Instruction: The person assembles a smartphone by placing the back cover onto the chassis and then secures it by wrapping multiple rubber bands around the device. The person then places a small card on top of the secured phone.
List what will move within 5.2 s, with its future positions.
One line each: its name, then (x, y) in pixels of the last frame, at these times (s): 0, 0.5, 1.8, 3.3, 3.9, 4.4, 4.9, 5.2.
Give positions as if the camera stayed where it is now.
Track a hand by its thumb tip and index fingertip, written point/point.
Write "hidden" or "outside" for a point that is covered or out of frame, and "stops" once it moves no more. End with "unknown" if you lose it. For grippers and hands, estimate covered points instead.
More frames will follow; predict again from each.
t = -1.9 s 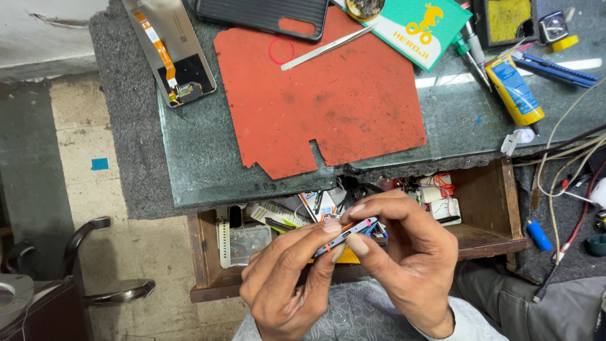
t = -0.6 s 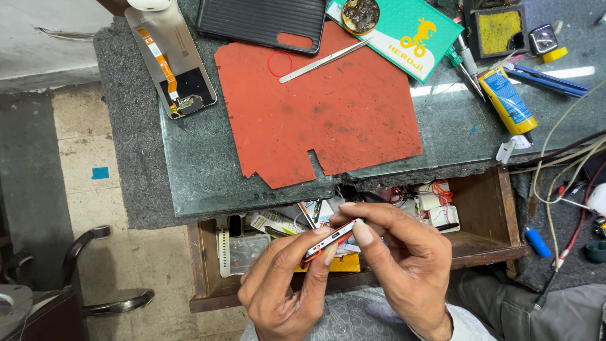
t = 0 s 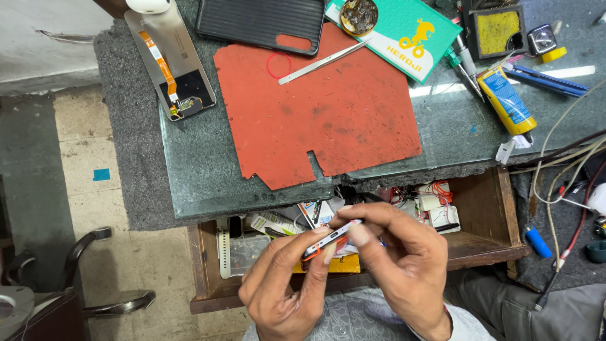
smartphone wrapped in rubber bands: (331, 241) (335, 238) (392, 222) (453, 221) (400, 139) (361, 65) (336, 89) (334, 95)
green and white Heroji packet: (401, 31) (401, 31) (401, 31) outside (242, 62) (240, 69) (277, 79) (276, 82)
left hand: (331, 245)/(318, 227) (330, 242)/(319, 223) (363, 259)/(346, 231) (478, 5)/outside (205, 49)/(221, 2) (231, 62)/(217, 10) (288, 91)/(292, 72) (296, 93)/(293, 82)
right hand: (356, 231)/(347, 209) (351, 235)/(349, 214) (422, 205)/(420, 177) (462, 215)/(469, 176) (462, 112)/(389, 94) (395, 81)/(370, 47) (357, 107)/(355, 90) (366, 96)/(352, 96)

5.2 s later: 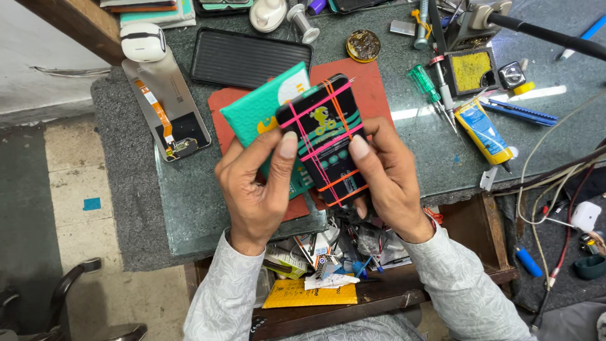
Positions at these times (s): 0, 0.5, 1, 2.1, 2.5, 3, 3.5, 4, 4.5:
smartphone wrapped in rubber bands: (328, 140) (324, 139) (314, 138) (312, 137) (317, 140) (308, 139) (307, 140) (309, 141) (319, 140)
green and white Heroji packet: (273, 128) (265, 123) (260, 119) (255, 119) (259, 121) (249, 115) (252, 118) (253, 120) (271, 137)
left hand: (292, 140)/(289, 129) (287, 138)/(284, 126) (273, 133)/(274, 120) (273, 127)/(275, 122) (279, 134)/(276, 124) (268, 129)/(269, 119) (267, 130)/(269, 120) (268, 131)/(272, 121) (273, 131)/(281, 115)
right hand: (358, 142)/(344, 139) (334, 171)/(326, 135) (330, 190)/(323, 144) (342, 167)/(332, 128) (351, 154)/(335, 141) (326, 187)/(319, 144) (328, 193)/(320, 139) (333, 191)/(323, 138) (344, 185)/(333, 141)

